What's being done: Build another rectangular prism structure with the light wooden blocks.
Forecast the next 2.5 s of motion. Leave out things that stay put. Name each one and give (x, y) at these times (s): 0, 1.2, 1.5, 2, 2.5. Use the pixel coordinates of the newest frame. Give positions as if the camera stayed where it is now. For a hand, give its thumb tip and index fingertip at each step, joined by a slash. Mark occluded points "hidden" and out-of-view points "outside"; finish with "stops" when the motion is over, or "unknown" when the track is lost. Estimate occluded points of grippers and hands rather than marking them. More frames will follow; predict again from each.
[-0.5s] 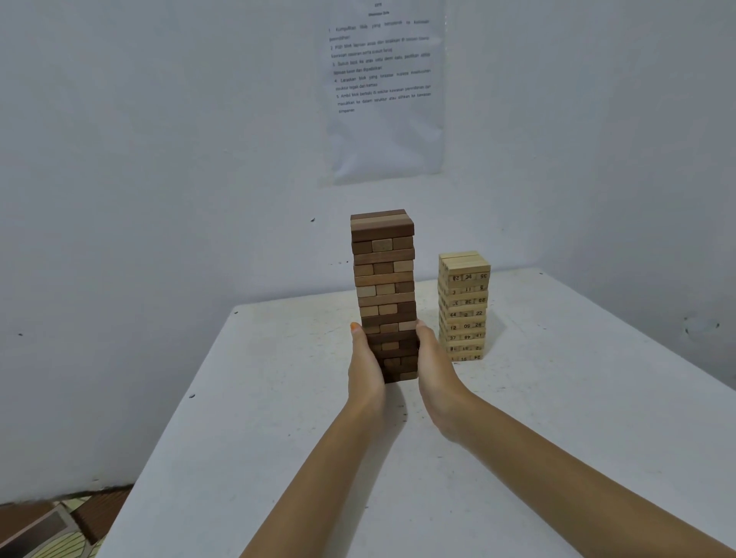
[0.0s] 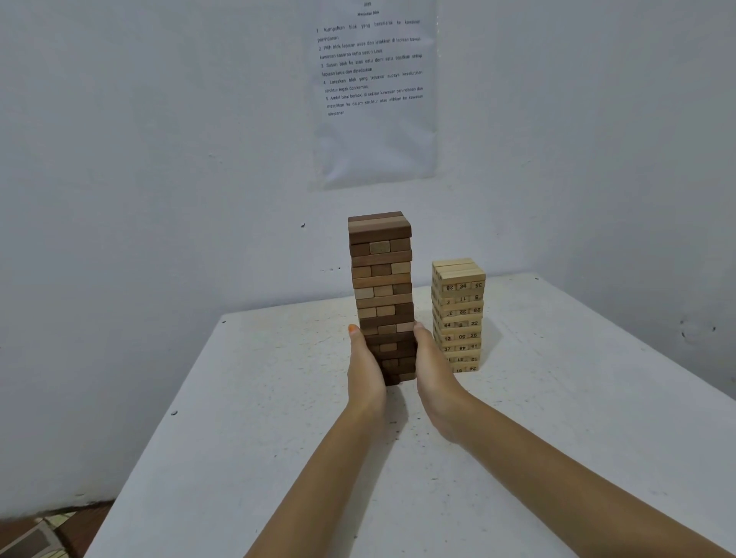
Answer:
left hand: (356, 326)/(393, 320) (342, 222)/(386, 224) (337, 223)/(354, 217) (334, 314)/(354, 319) (346, 322)/(369, 332)
right hand: (417, 323)/(388, 318) (418, 218)/(382, 225) (420, 216)/(415, 212) (409, 386)/(389, 397) (407, 399)/(379, 383)

